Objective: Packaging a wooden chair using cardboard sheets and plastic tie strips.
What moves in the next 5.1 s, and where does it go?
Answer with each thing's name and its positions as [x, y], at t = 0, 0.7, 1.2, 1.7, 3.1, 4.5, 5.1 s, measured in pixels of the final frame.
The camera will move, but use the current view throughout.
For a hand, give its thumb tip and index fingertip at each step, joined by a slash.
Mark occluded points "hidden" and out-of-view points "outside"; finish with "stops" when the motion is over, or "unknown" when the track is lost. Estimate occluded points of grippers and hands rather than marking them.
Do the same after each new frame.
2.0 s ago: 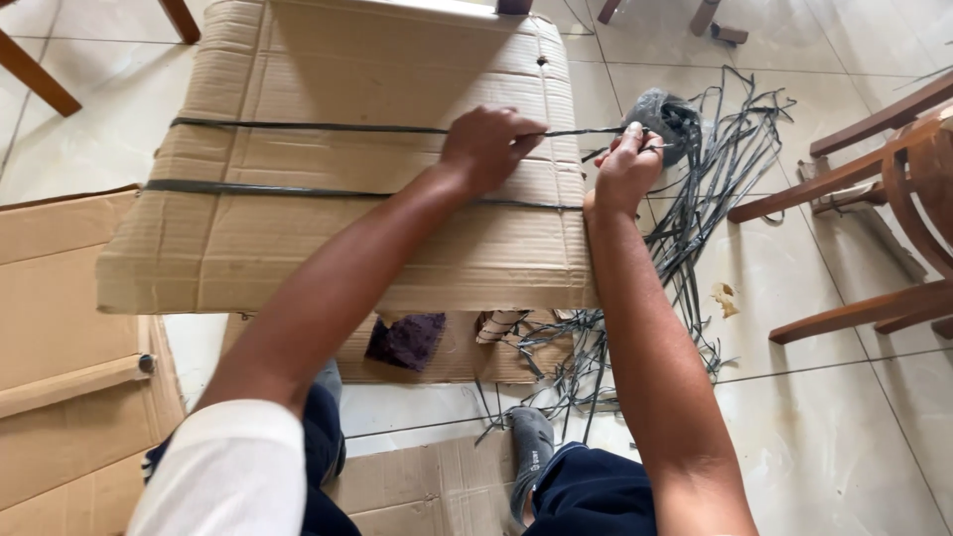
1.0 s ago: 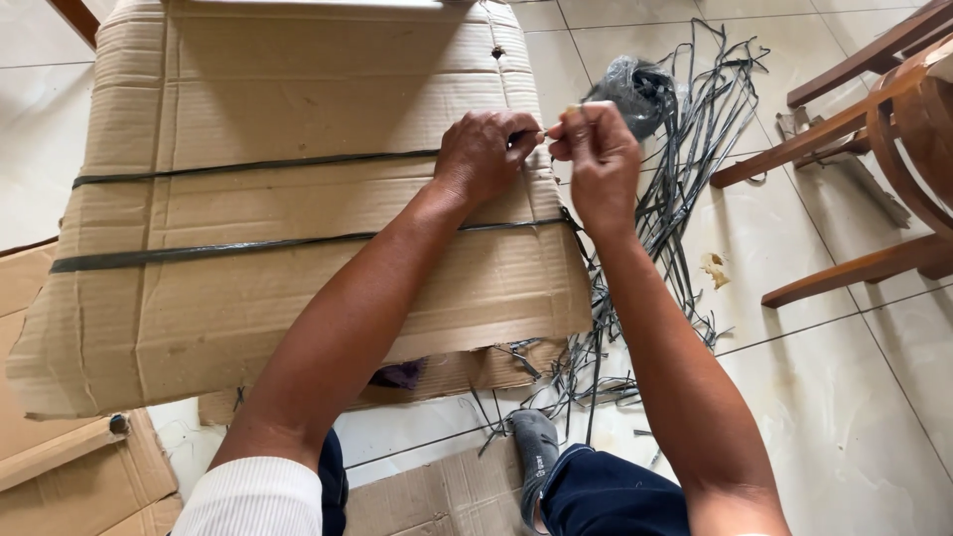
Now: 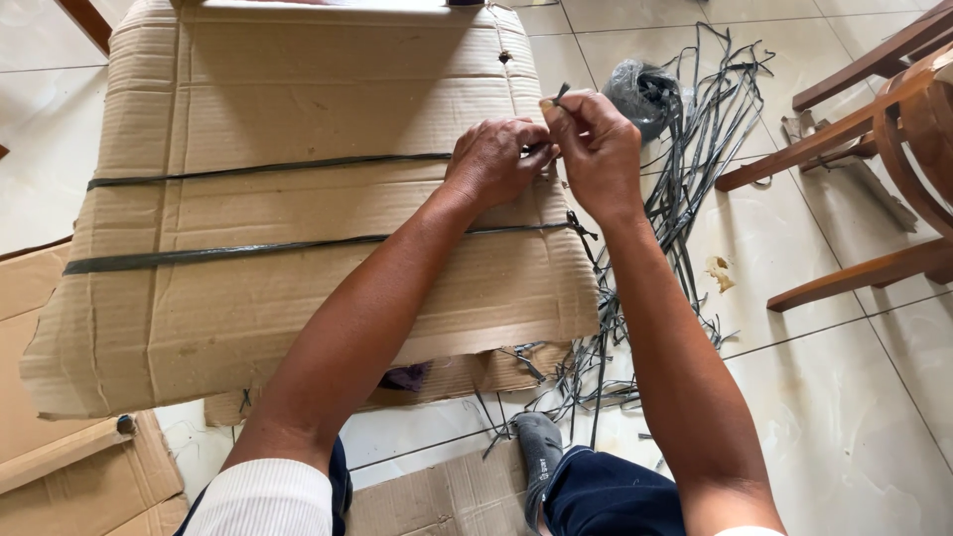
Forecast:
left hand: [553, 150]/[548, 151] [552, 133]/[537, 137] [540, 142]/[536, 132] [531, 139]/[537, 124] [557, 148]/[549, 139] [538, 133]/[538, 128] [550, 145]/[540, 147]
right hand: [547, 110]/[552, 108] [554, 145]/[562, 138] [554, 141]/[558, 135] [550, 147]/[554, 147] [562, 138]/[556, 150] [532, 165]/[534, 157] [534, 165]/[532, 157]

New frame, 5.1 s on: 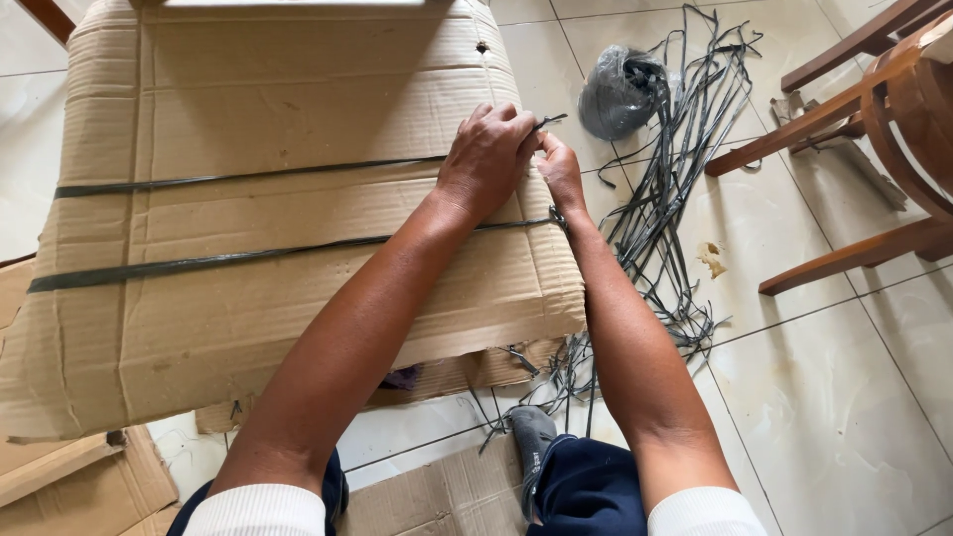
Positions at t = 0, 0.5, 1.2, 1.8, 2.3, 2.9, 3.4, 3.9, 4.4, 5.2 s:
left hand: [538, 135]/[528, 138] [535, 129]/[518, 142] [531, 117]/[529, 126] [525, 151]/[536, 133] [527, 139]/[526, 139] [527, 137]/[527, 135] [521, 135]/[527, 133] stops
right hand: [524, 156]/[521, 148] [542, 147]/[535, 168] [535, 146]/[526, 146] [535, 145]/[528, 151] [542, 141]/[550, 143] [531, 150]/[533, 140] [541, 147]/[533, 146] [550, 150]/[541, 143] [544, 158]/[540, 158] [536, 199]/[531, 202]

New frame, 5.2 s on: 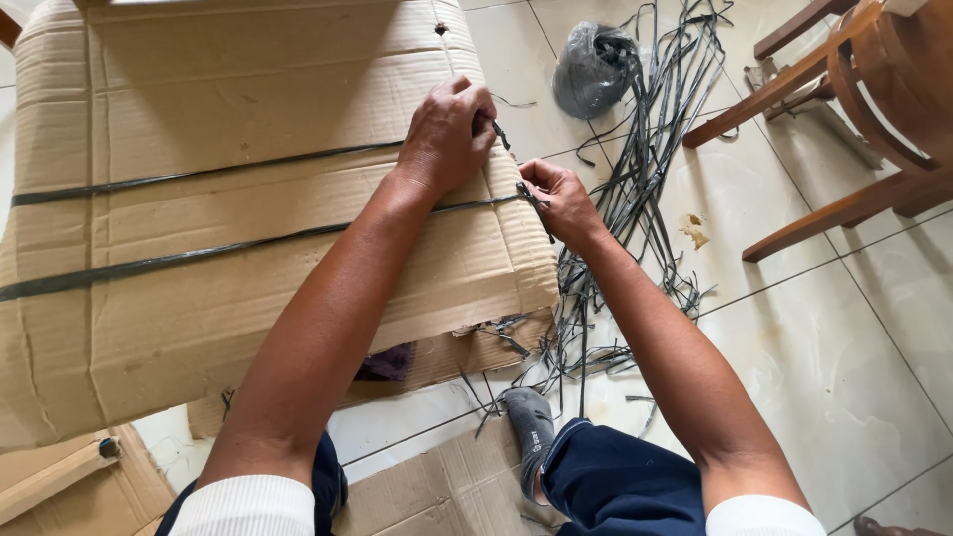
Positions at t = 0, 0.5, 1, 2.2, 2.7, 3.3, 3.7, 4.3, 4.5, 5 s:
black plastic tie strip: [259, 162] [238, 156] [305, 113] stops
black plastic tie strip: hidden hidden hidden hidden hidden hidden [586, 311] [585, 343] [584, 368] [532, 355]
left hand: [489, 123]/[486, 115] [488, 135]/[506, 121] [587, 327]/[600, 328] [471, 398]/[471, 358] [481, 401]/[477, 355] [484, 403]/[476, 355] [484, 404]/[476, 355] [479, 399]/[473, 353] [484, 381]/[481, 351] [492, 326]/[490, 306]
right hand: [512, 182]/[506, 186] [544, 235]/[542, 228] [631, 271]/[624, 266] [617, 294]/[601, 280] [605, 284]/[594, 270] [596, 290]/[596, 289] [595, 274]/[596, 270] [603, 304]/[598, 311] [555, 341]/[558, 338] [482, 324]/[485, 312]

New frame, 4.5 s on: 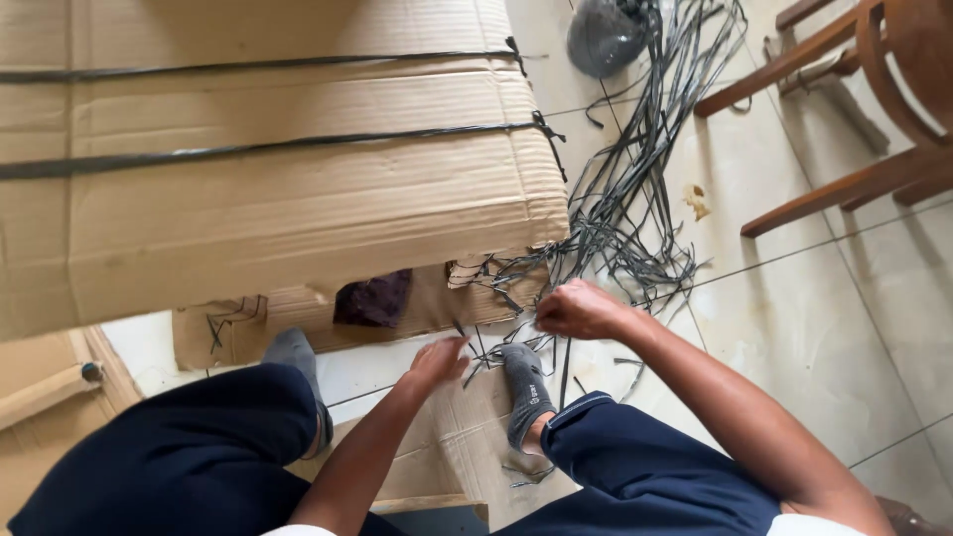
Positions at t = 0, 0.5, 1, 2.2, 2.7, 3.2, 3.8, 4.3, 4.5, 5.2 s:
black plastic tie strip: [566, 357] [510, 341] [362, 320] hidden hidden [368, 291] [280, 320] [247, 307] [252, 310] [252, 320]
left hand: [470, 365]/[469, 335] [472, 309]/[472, 289] [344, 316]/[355, 322] [152, 239]/[174, 230] [122, 258]/[122, 242] [47, 324]/[87, 319] [473, 323]/[468, 318] [329, 283]/[346, 290] [375, 286]/[395, 294] [418, 282]/[434, 279]
right hand: [538, 329]/[542, 326] [461, 307]/[464, 295] [368, 335]/[352, 320] [272, 253]/[275, 236] [282, 288]/[292, 281] [472, 326]/[488, 322] [476, 310]/[481, 302] [474, 290]/[478, 288] [458, 295]/[464, 294] [458, 298]/[456, 289]

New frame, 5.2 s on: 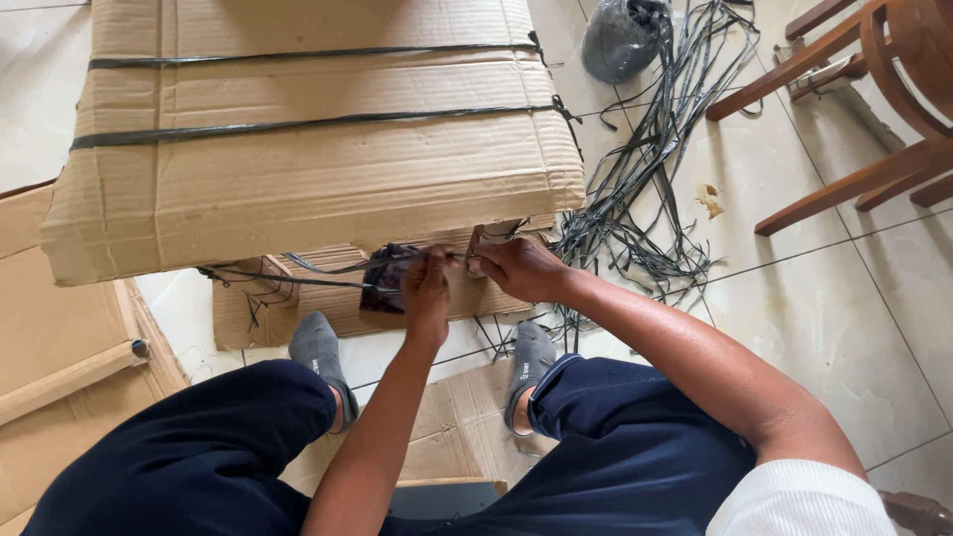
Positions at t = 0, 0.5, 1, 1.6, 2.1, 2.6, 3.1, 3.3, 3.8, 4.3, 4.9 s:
black plastic tie strip: [290, 278] [288, 279] [290, 281] [292, 284] [252, 296] [202, 294] [17, 253] [5, 118] outside outside [322, 2]
left hand: [441, 252]/[456, 251] [428, 232]/[423, 225] [438, 202]/[448, 198] [419, 202]/[423, 192] [415, 239]/[420, 221] [234, 317]/[238, 324] outside outside outside outside outside
right hand: [479, 265]/[476, 259] [548, 221]/[553, 238] [510, 199]/[507, 179] [518, 184]/[509, 171] [536, 209]/[527, 192] [576, 192]/[565, 185] [645, 74]/[636, 53] [585, 2]/[582, 1] [511, 12]/[516, 5] [511, 5]/[516, 1] outside

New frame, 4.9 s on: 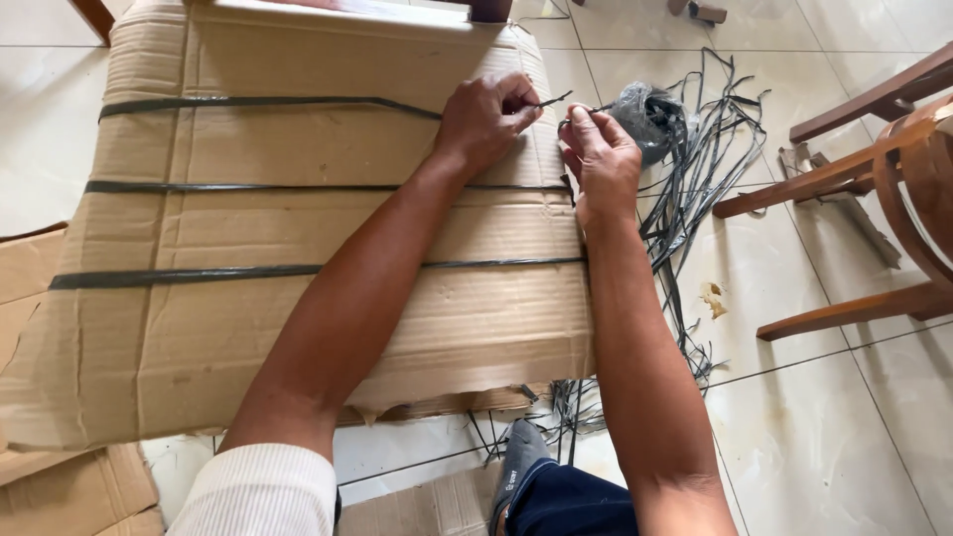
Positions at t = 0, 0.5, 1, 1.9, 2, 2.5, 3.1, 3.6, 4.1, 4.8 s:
black plastic tie strip: [340, 100] [338, 113] [327, 125] [327, 126] [326, 126] [324, 125] [323, 126] [328, 117] [333, 121] [335, 134]
left hand: [540, 110]/[531, 104] [538, 114]/[531, 110] [542, 131]/[542, 100] [543, 110]/[528, 113] [542, 108]/[526, 115] [536, 108]/[529, 108] [538, 108]/[531, 110] [517, 125]/[538, 75] [542, 142]/[566, 96] [547, 119]/[544, 108]
right hand: [578, 112]/[576, 112] [579, 81]/[572, 84] [536, 100]/[528, 99] [536, 128]/[549, 112] [535, 126]/[548, 107] [553, 129]/[546, 111] [537, 129]/[545, 114] [543, 135]/[536, 125] [552, 118]/[540, 129] [565, 106]/[558, 112]

